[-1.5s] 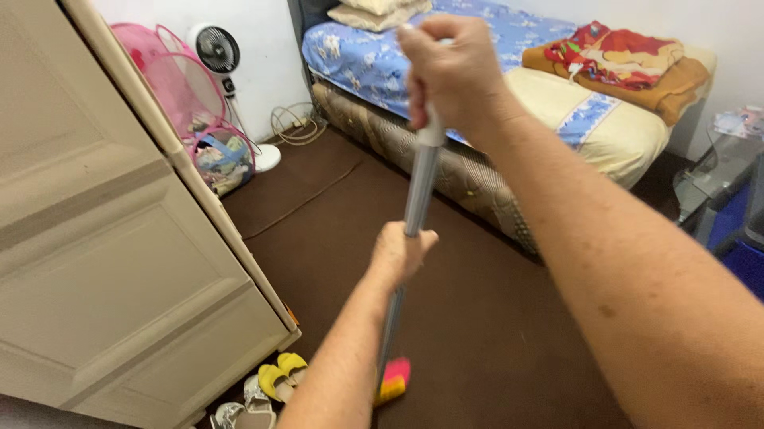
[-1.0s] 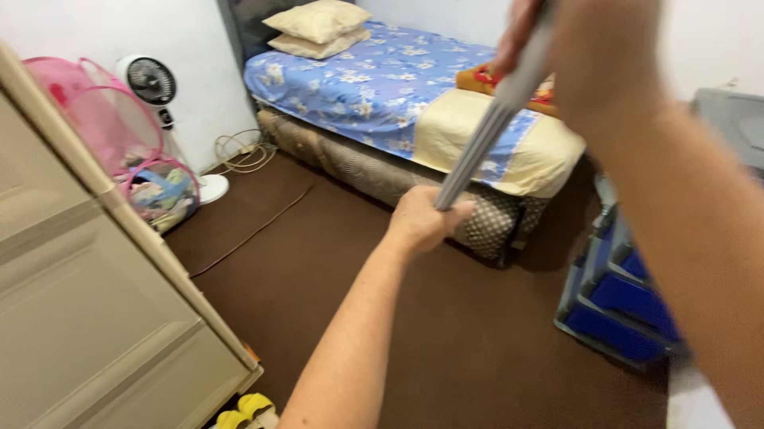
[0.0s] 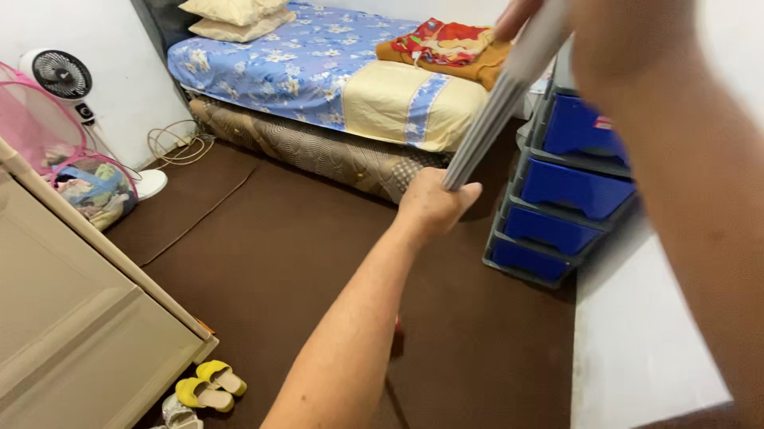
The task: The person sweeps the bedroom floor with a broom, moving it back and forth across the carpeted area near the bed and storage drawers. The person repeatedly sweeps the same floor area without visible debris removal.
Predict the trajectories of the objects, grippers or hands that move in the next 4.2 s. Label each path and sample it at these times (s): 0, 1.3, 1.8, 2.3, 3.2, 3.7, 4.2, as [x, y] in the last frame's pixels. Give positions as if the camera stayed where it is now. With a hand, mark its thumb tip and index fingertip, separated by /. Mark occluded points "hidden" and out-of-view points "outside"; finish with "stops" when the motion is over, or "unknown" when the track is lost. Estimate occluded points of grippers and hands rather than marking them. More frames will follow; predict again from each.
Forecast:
broom with grey handle and yellow-pink head: [451, 185] [165, 397] outside outside outside hidden hidden
left hand: [471, 192]/[456, 208] [268, 355]/[243, 366] outside outside outside unknown
right hand: outside/[517, 12] outside unknown

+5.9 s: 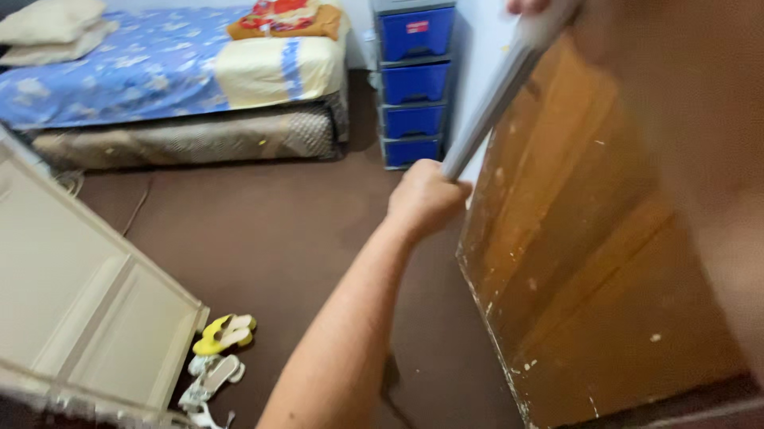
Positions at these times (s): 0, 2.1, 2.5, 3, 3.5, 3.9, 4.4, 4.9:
broom with grey handle and yellow-pink head: [451, 174] [360, 172] [284, 216] [237, 146] [234, 195] [294, 115] [358, 90] [370, 17]
left hand: [469, 186]/[455, 194] [383, 171]/[365, 187] [317, 218]/[312, 231] [270, 158]/[268, 173] [279, 204]/[270, 212] [320, 131]/[316, 146] [368, 115]/[364, 120] [378, 43]/[377, 56]

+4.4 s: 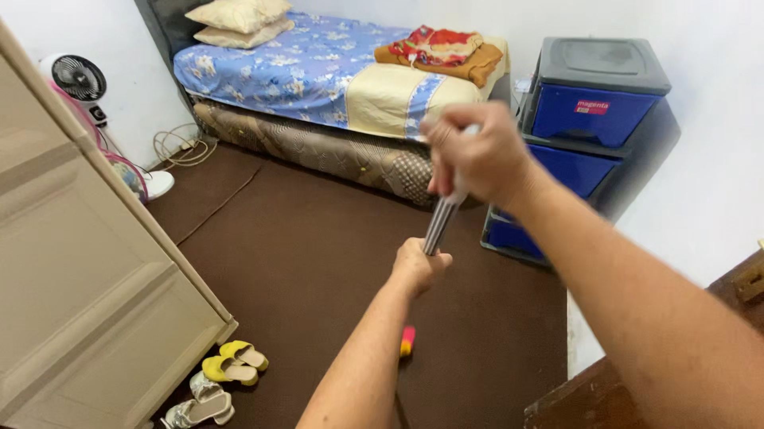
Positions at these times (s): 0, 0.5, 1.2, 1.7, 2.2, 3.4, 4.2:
broom with grey handle and yellow-pink head: [430, 248] [490, 144] [487, 105] [480, 87] [501, 65] [423, 64] [433, 31]
left hand: [446, 255]/[437, 260] [497, 165]/[489, 180] [496, 128]/[492, 141] [500, 108]/[487, 120] [507, 81]/[501, 95] [432, 84]/[425, 89] [445, 50]/[438, 56]
right hand: [418, 120]/[432, 155] outside outside/[530, 14] [484, 12]/[492, 34] outside outside/[428, 13] outside

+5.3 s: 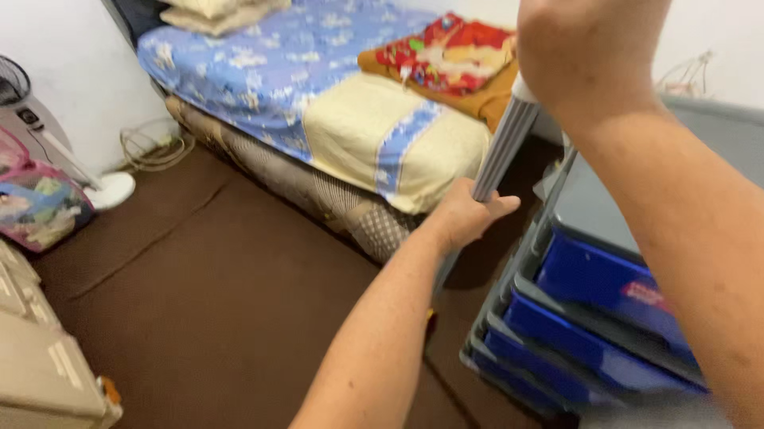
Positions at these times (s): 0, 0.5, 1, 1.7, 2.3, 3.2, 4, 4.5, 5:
broom with grey handle and yellow-pink head: [480, 197] [441, 198] [272, 139] [188, 61] [191, 122] [205, 36] [124, 33] outside [52, 12]
left hand: [514, 205]/[490, 215] [470, 209]/[453, 220] [319, 149]/[314, 160] [248, 77]/[242, 92] [230, 137]/[233, 150] [242, 56]/[241, 75] [166, 53]/[166, 58] [144, 13]/[146, 34] [101, 39]/[105, 53]

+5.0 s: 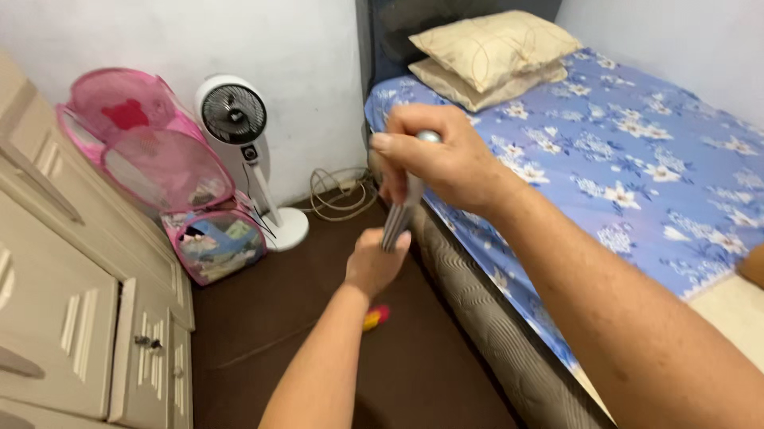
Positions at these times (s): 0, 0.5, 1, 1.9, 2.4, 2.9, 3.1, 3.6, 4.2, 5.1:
broom with grey handle and yellow-pink head: [389, 243] [437, 180] [460, 155] [356, 116] [335, 138] [311, 95] [301, 76] [291, 74] [289, 87] [287, 101]
left hand: [409, 244]/[402, 260] [448, 194]/[437, 210] [468, 179]/[459, 190] [391, 146]/[382, 157] [381, 167]/[368, 173] [352, 126]/[339, 138] [341, 104]/[338, 115] [327, 108]/[319, 112] [330, 120]/[320, 123] [332, 137]/[322, 140]
right hand: [380, 152]/[404, 178] outside/[513, 26] [503, 1]/[505, 37] outside/[376, 3] [307, 27]/[315, 54] outside outside outside outside/[264, 17] outside

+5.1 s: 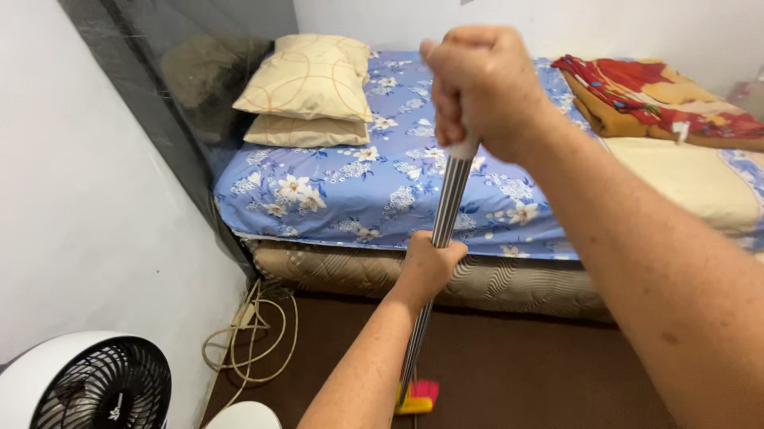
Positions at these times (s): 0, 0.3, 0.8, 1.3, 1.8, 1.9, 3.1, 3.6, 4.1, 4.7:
broom with grey handle and yellow-pink head: [438, 247] [453, 214] [393, 257] [404, 208] [440, 296] [492, 292] outside outside outside outside
left hand: [460, 247]/[446, 263] [482, 224]/[464, 241] [423, 252]/[410, 268] [414, 217]/[409, 234] [420, 286]/[414, 301] [457, 281]/[454, 299] outside outside outside outside

